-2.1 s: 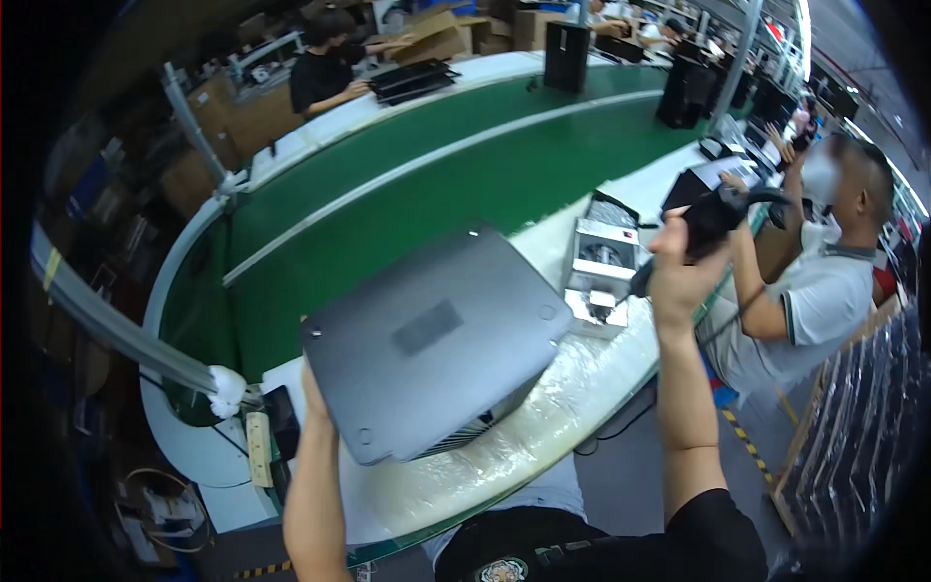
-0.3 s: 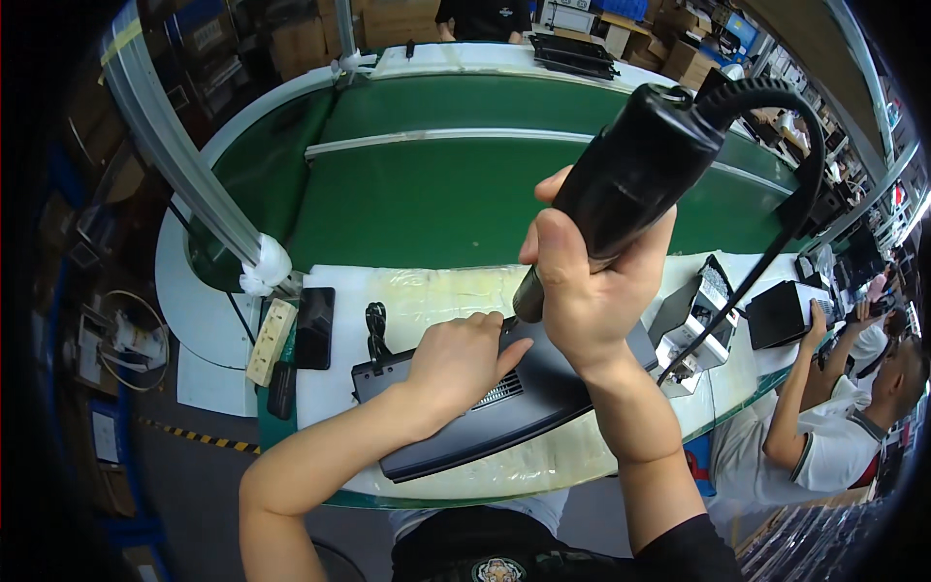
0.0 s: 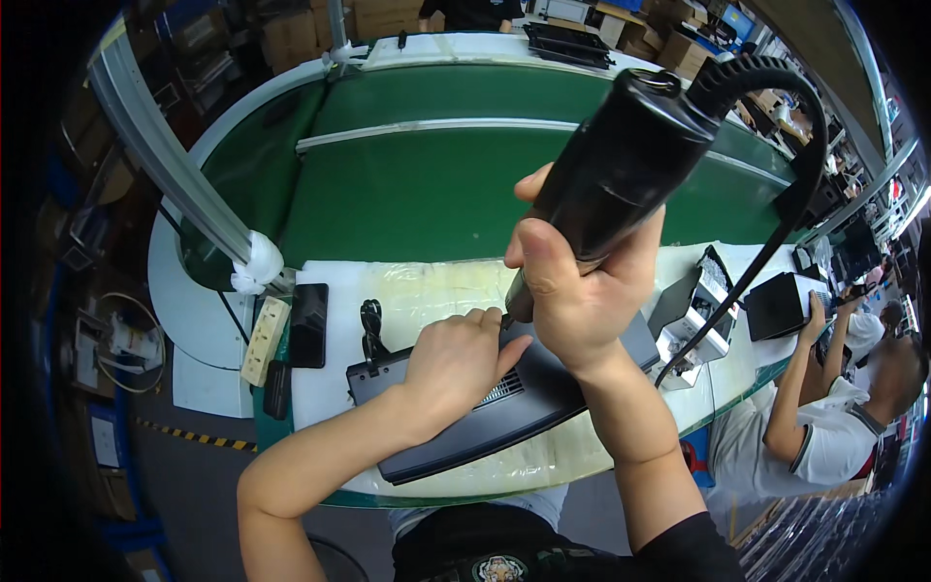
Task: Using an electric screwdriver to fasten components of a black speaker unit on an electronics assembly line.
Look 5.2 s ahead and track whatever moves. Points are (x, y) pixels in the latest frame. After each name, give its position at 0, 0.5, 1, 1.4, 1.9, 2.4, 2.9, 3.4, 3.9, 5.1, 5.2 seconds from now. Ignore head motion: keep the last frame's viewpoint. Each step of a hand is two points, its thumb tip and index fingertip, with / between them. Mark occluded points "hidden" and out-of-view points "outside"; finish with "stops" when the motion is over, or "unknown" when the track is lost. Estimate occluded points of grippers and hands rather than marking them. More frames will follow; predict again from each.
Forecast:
black speaker unit: (506, 393) (524, 375) (551, 376) (507, 379) (482, 411) (455, 419) (467, 423) (494, 376) (532, 355) (475, 416) (479, 412)
black corded electric screwdriver: (605, 189) (782, 261) (757, 336) (760, 379) (357, 303) (311, 286) (309, 258) (794, 357) (753, 351) (364, 297) (363, 282)
left hand: (526, 345)/(490, 329) (514, 338)/(490, 320) (479, 333)/(466, 305) (381, 362)/(371, 336) (373, 353)/(385, 356) (374, 355)/(387, 360) (373, 354)/(386, 357) (340, 364)/(368, 355) (378, 361)/(396, 345) (429, 388)/(418, 349) (431, 388)/(419, 349)
right hand: (525, 221)/(587, 165) (740, 246)/(772, 209) (748, 322)/(777, 326) (801, 366)/(823, 302) (322, 334)/(410, 142) (286, 332)/(343, 169) (290, 308)/(323, 218) (819, 327)/(836, 308) (741, 335)/(771, 336) (315, 344)/(418, 160) (318, 336)/(399, 178)

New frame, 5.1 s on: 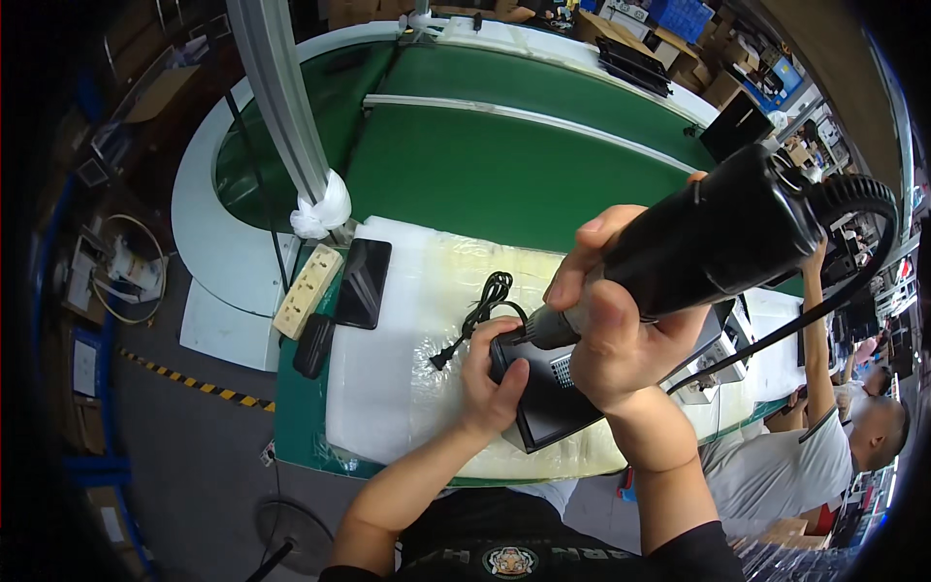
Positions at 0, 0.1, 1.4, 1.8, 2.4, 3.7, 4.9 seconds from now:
black speaker unit: (570, 393) (573, 389) (667, 238) (702, 172) (714, 166) stops
black corded electric screwdriver: (669, 259) (665, 247) (714, 377) (665, 395) (651, 344) (656, 352) (656, 352)
left hand: (526, 362)/(512, 323) (526, 363)/(513, 323) (590, 254)/(598, 246) (663, 133)/(651, 130) (561, 288)/(566, 288) (536, 308)/(547, 310) (540, 314)/(549, 318)
right hand: (598, 294)/(697, 168) (583, 287)/(673, 172) (725, 359)/(729, 352) (661, 381)/(673, 364) (640, 341)/(658, 313) (555, 290)/(546, 286) (553, 299)/(545, 294)

